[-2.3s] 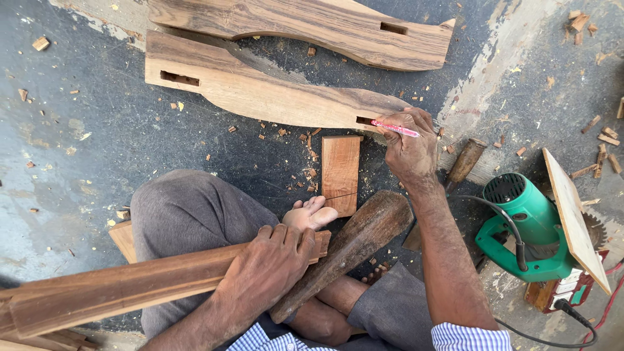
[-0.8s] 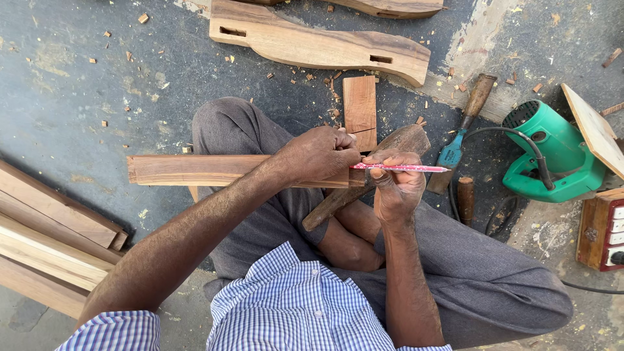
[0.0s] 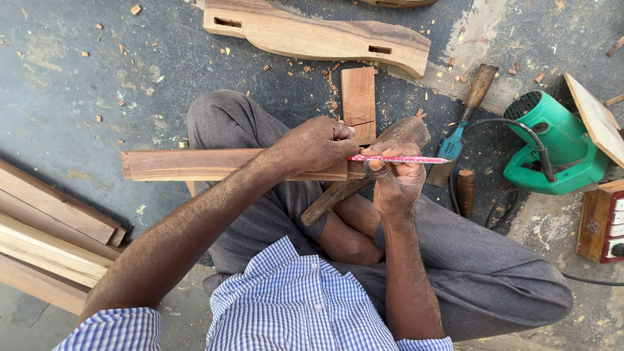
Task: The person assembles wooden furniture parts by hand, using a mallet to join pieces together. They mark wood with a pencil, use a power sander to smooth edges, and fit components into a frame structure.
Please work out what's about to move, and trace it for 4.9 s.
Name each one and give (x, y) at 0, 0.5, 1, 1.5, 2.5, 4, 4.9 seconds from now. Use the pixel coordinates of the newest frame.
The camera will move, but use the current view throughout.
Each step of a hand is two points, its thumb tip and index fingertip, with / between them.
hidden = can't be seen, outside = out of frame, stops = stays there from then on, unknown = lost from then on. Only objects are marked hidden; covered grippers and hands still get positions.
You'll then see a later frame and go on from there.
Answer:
pink pencil: (399, 159) (464, 165) (407, 175) (415, 169) (412, 175) (401, 201) (368, 205)
left hand: (357, 148)/(339, 155) (357, 144)/(351, 154) (358, 148)/(353, 157) (362, 147)/(351, 154) (362, 148)/(355, 153) (347, 179)/(352, 135) (337, 187)/(334, 145)
right hand: (371, 162)/(386, 154) (467, 181)/(472, 148) (395, 168)/(392, 167) (389, 165)/(392, 157) (378, 165)/(387, 162) (371, 184)/(378, 178) (355, 186)/(361, 174)

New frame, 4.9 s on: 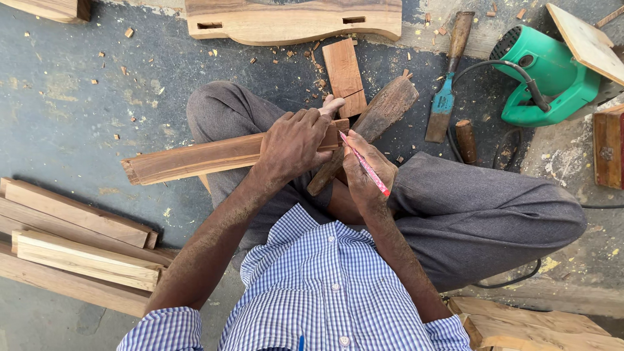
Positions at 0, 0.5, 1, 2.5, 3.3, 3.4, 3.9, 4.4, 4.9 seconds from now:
wooden rail with tenon ends: (237, 151) (237, 151) (236, 151) (222, 165) (232, 172) (228, 163) (224, 154) (226, 155) (202, 141)
pink pencil: (365, 164) (369, 161) (366, 162) (387, 29) outside outside outside outside (352, 154)
left hand: (335, 155)/(324, 115) (335, 155)/(330, 103) (334, 155)/(326, 107) (319, 159)/(313, 133) (239, 106)/(225, 107) (211, 95)/(212, 95) (209, 109)/(210, 100) (208, 103)/(210, 98) (120, 122)/(138, 134)
right hand: (350, 149)/(353, 136) (349, 147)/(354, 134) (349, 147)/(353, 135) (360, 26)/(359, 21) outside outside outside outside (325, 150)/(316, 131)

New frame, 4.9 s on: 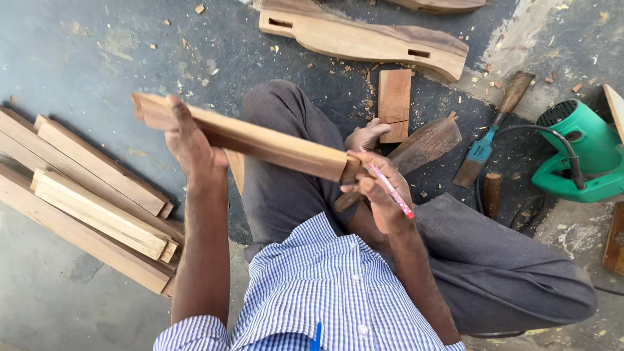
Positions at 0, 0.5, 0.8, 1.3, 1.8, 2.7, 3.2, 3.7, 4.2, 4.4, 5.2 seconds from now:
wooden rail with tenon ends: (249, 138) (257, 141) (259, 135) (250, 150) (242, 161) (255, 152) (257, 148) (255, 148) stops
pink pencil: (389, 188) (406, 165) (484, 127) outside outside (465, 43) (401, 133) (400, 147) (397, 145) (396, 144) (453, 149)
left hand: (176, 101)/(185, 114) (345, 164)/(340, 132) (349, 150)/(337, 121) (343, 165)/(339, 128) (339, 181)/(339, 144) (353, 165)/(344, 129) (350, 143)/(350, 129) (361, 133)/(355, 140) (365, 138)/(353, 144) (366, 139)/(356, 140) (368, 138)/(355, 139)
right hand: (365, 179)/(359, 156) (395, 171)/(406, 123) (490, 120)/(526, 87) outside outside (442, 80)/(455, 75) (381, 144)/(391, 136) (381, 156)/(391, 149) (381, 152)/(392, 145) (381, 151)/(393, 144) (456, 149)/(438, 143)

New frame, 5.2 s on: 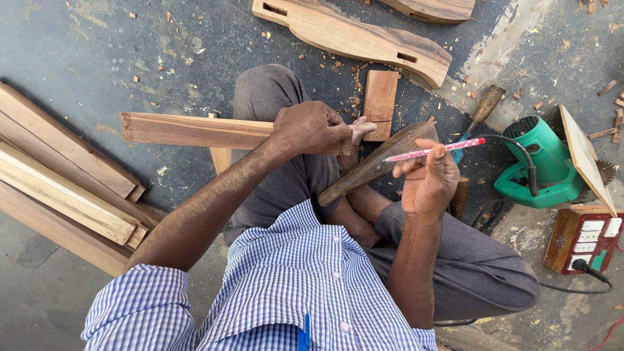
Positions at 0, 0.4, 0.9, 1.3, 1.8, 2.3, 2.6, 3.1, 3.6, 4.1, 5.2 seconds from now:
wooden rail with tenon ends: (237, 134) (236, 132) (235, 132) (235, 132) (237, 134) (237, 135) (237, 135) (253, 142) (377, 106) (500, 97) (505, 97)
pink pencil: (436, 149) (403, 153) (393, 146) (388, 159) (391, 142) (392, 153) (389, 160) (442, 176) (397, 172) stops
green power saw with plywood plate: (549, 163) (549, 163) (549, 163) (549, 163) (549, 163) (549, 163) (549, 163) (549, 163) (549, 163) (516, 171) (510, 172)
left hand: (353, 134)/(339, 134) (348, 134)/(340, 133) (350, 131)/(342, 131) (348, 129)/(341, 129) (348, 126)/(343, 126) (348, 125)/(342, 126) (344, 128)/(341, 127) (325, 171)/(325, 109) (429, 144)/(439, 86) (529, 149)/(540, 124) (535, 153)/(539, 139)
right hand: (433, 150)/(417, 143) (379, 145)/(380, 135) (363, 135)/(362, 129) (358, 145)/(360, 139) (360, 131)/(361, 126) (359, 142)/(361, 136) (358, 148)/(361, 141) (411, 171)/(409, 171) (473, 204)/(508, 207) (451, 186)/(465, 185) (435, 188)/(454, 186)

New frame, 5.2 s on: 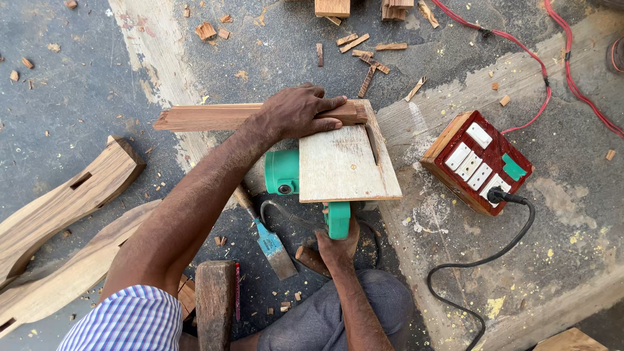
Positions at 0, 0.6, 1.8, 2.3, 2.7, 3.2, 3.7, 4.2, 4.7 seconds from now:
wooden rail with tenon ends: (261, 116) (260, 121) (233, 128) (152, 96) (166, 99) (265, 114) (262, 122) (262, 124) (260, 134)
left hand: (340, 127)/(340, 99) (340, 130)/(338, 103) (313, 118)/(308, 85) (102, 66)/(62, 76) (234, 108)/(230, 70) (338, 126)/(340, 100) (339, 130)/(339, 106) (339, 134)/(339, 110) (340, 143)/(342, 116)

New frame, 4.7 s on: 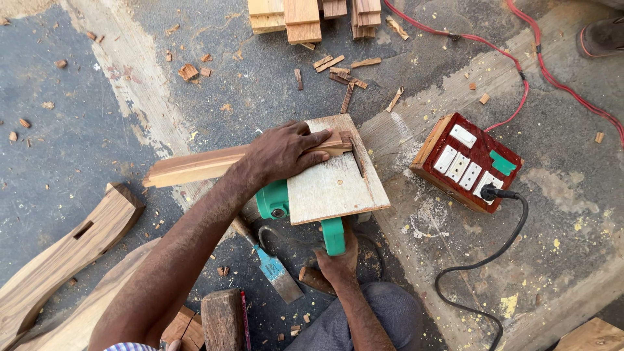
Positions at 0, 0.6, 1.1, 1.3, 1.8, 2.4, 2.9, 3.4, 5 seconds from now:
wooden rail with tenon ends: (250, 159) (246, 178) outside outside outside outside outside outside (70, 256)
wooden mallet: (224, 324) (224, 324) (224, 324) (224, 324) (224, 324) (224, 324) (224, 324) (254, 313) (181, 315)
left hand: (328, 158)/(328, 131) (328, 184)/(331, 153) outside outside outside outside outside (18, 350)/outside (31, 236)/(33, 230)
right hand: (314, 246)/(324, 222) (311, 240)/(324, 217) (330, 243)/(339, 219) outside/(246, 338) outside outside outside (238, 331)/(266, 280) outside/(212, 317)

